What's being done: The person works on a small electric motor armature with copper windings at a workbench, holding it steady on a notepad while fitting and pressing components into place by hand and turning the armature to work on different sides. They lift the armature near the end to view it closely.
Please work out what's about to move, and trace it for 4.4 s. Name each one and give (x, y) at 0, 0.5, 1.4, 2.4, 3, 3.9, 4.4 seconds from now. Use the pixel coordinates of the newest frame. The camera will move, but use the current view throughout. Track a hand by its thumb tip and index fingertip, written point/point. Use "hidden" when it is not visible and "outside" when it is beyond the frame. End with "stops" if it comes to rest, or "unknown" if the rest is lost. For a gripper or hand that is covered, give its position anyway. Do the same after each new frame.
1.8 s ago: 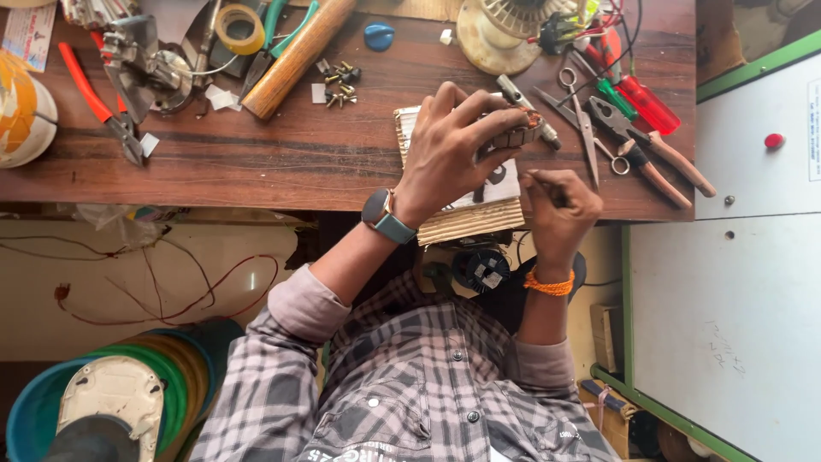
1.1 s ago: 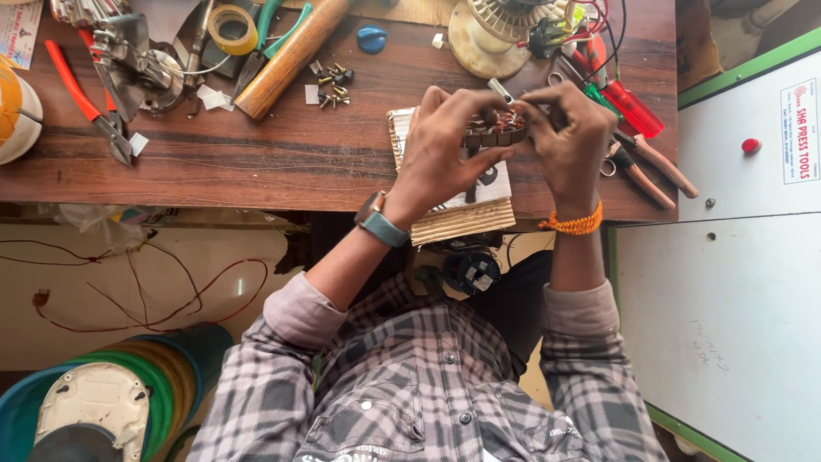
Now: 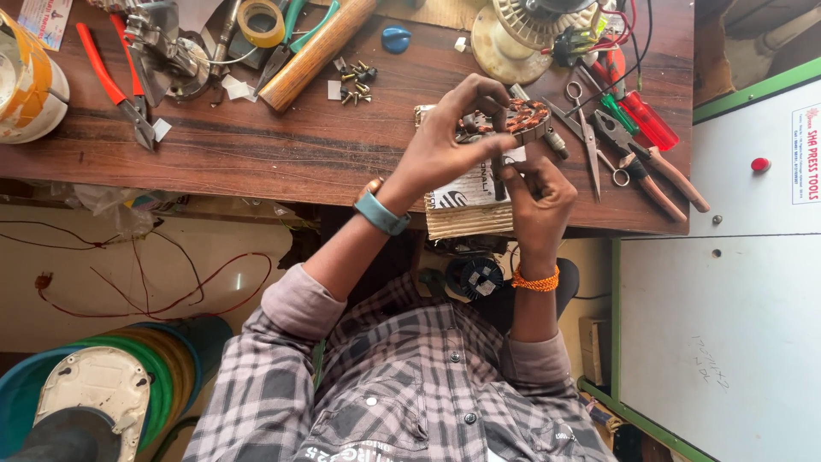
motor armature with copper windings: (505, 123) (511, 124) (455, 139) (449, 153) (465, 141) (450, 144) (454, 134)
left hand: (511, 144)/(504, 103) (518, 148)/(528, 114) (473, 138)/(443, 64) (432, 176)/(435, 115) (473, 176)/(467, 137) (464, 165)/(463, 91) (460, 139)/(464, 66)
right hand: (503, 167)/(506, 171) (568, 135)/(574, 142) (469, 115)/(477, 111) (449, 192)/(454, 198) (475, 184)/(481, 188) (482, 111)/(498, 112) (474, 119)/(496, 114)

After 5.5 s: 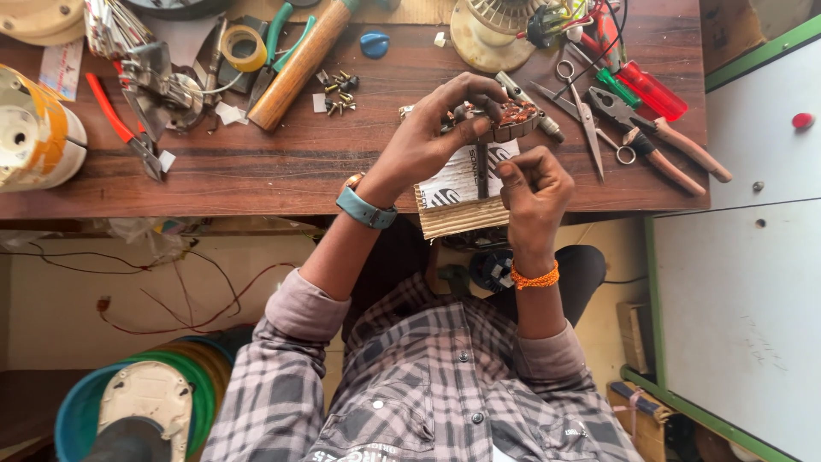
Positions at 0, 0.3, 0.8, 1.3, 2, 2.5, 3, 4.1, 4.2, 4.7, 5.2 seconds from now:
motor armature with copper windings: (495, 121) (506, 118) (521, 117) (500, 120) (501, 115) (528, 114) (529, 115) (517, 121) (513, 123) (485, 128) (480, 137)
left hand: (492, 129)/(501, 99) (510, 154)/(519, 107) (518, 141)/(534, 106) (496, 111)/(473, 56) (491, 124)/(492, 101) (523, 127)/(518, 113) (518, 134)/(518, 120) (517, 147)/(527, 110) (515, 147)/(525, 112) (499, 157)/(486, 94) (486, 126)/(448, 42)
right hand: (500, 163)/(507, 173) (488, 169)/(494, 166) (578, 114)/(583, 121) (509, 87)/(528, 84) (498, 146)/(507, 151) (535, 150)/(539, 160) (515, 164)/(518, 172) (556, 153)/(558, 159) (565, 140)/(569, 147) (509, 99)/(526, 101) (488, 106)/(517, 100)

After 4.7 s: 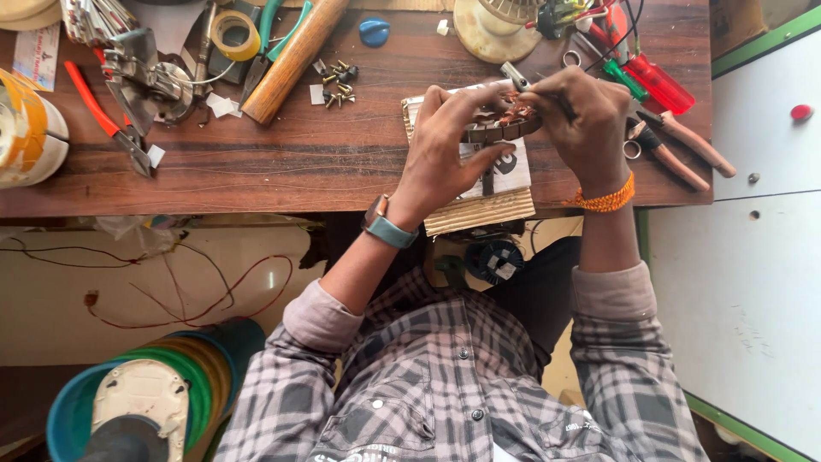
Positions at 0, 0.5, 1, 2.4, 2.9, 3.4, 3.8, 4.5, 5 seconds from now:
motor armature with copper windings: (496, 121) (490, 129) (490, 112) (505, 130) (491, 135) (475, 131) (486, 129) (509, 132) (491, 140)
left hand: (508, 150)/(501, 86) (498, 118)/(459, 27) (494, 121)/(501, 75) (513, 155)/(527, 111) (509, 165)/(509, 105) (481, 132)/(458, 31) (478, 133)/(480, 80) (517, 154)/(527, 118) (504, 162)/(504, 120)
right hand: (521, 90)/(539, 92) (500, 97)/(530, 91) (505, 136)/(520, 137) (540, 164)/(537, 158) (526, 103)/(535, 98) (498, 96)/(509, 92) (491, 160)/(505, 167) (550, 150)/(555, 155) (538, 124)/(541, 125)

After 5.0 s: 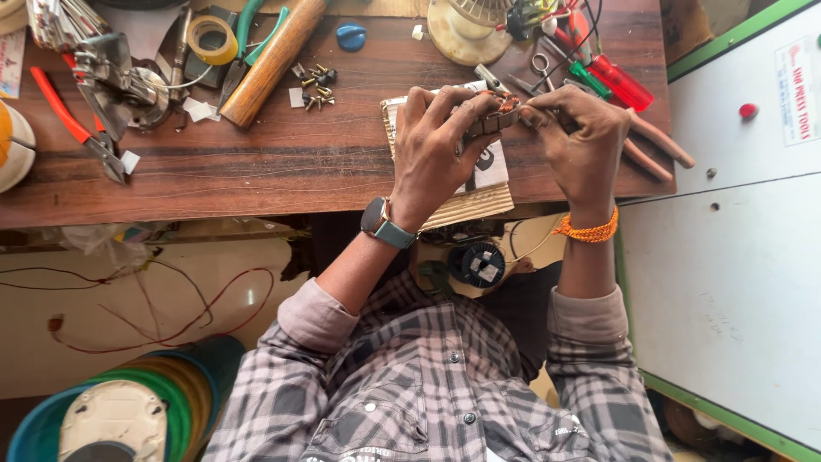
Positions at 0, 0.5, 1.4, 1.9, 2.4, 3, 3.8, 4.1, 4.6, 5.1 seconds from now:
motor armature with copper windings: (482, 118) (468, 118) (483, 115) (493, 118) (479, 122) (465, 113) (459, 120) (472, 122) (481, 114) (469, 99)
left hand: (495, 140)/(494, 98) (467, 99)/(441, 38) (482, 114)/(480, 83) (502, 140)/(508, 101) (497, 145)/(480, 82) (462, 117)/(444, 49) (447, 124)/(435, 66) (474, 152)/(465, 99) (482, 140)/(491, 101) (468, 120)/(477, 82)
right hand: (526, 101)/(529, 101) (472, 78)/(475, 70) (486, 152)/(488, 168) (537, 138)/(538, 141) (502, 89)/(513, 85) (481, 125)/(494, 127) (449, 155)/(456, 156) (466, 164)/(472, 163) (526, 135)/(533, 139) (506, 154)/(502, 143)

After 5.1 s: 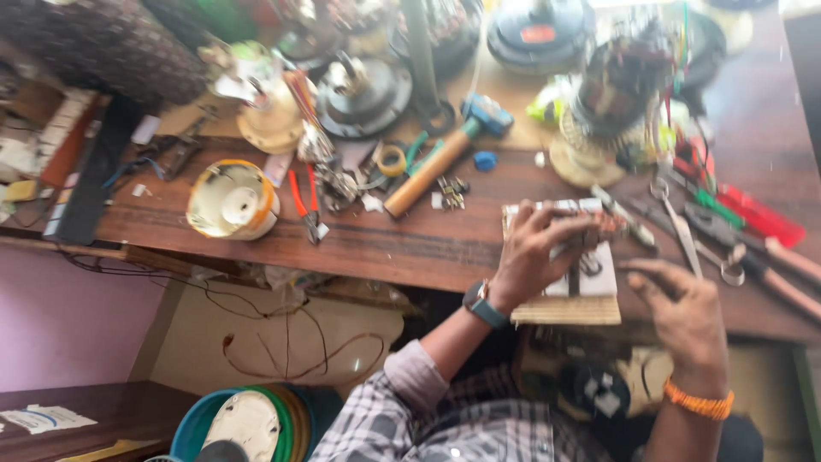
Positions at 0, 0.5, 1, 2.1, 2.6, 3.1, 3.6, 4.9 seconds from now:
motor armature with copper windings: (586, 231) (633, 205) (700, 193) (706, 192) (694, 196) (697, 203) (692, 204) (700, 200)
left hand: (585, 247)/(594, 219) (621, 228)/(636, 198) (699, 215)/(711, 188) (708, 195)/(680, 161) (680, 203)/(658, 166) (706, 237)/(717, 181) (696, 232)/(714, 194) (696, 208)/(699, 179)
right hand: (626, 282)/(624, 270) (655, 250)/(651, 244) (743, 237)/(747, 240) (724, 202)/(746, 201) (680, 233)/(694, 237) (701, 244)/(707, 247) (735, 207)/(748, 205) (675, 243)/(686, 250)

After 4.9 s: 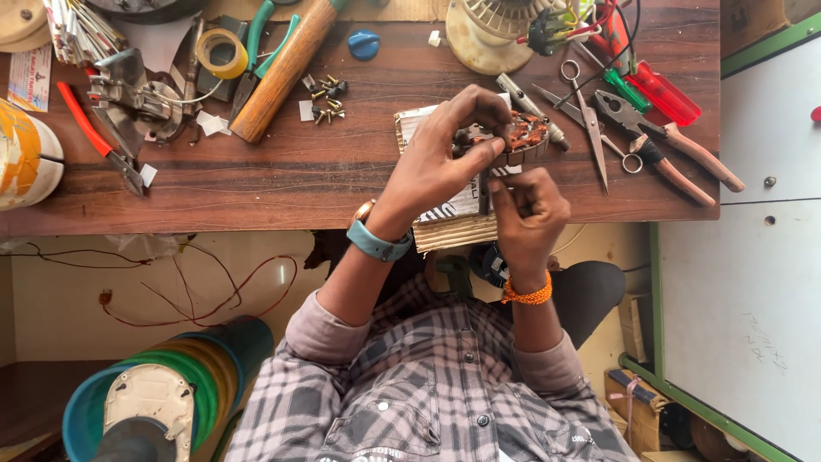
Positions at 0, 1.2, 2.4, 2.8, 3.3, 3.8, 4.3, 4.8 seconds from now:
left hand: (502, 149)/(505, 111) (499, 137)/(468, 45) (504, 174)/(509, 136) (512, 175)/(512, 131) (503, 145)/(464, 55) (499, 150)/(486, 86) (504, 179)/(515, 139) (506, 174)/(507, 136)
right hand: (493, 180)/(503, 187) (511, 108)/(521, 105) (538, 166)/(542, 168) (531, 124)/(535, 127) (508, 109)/(520, 104) (504, 177)/(513, 184) (537, 176)/(541, 181) (535, 140)/(542, 141)

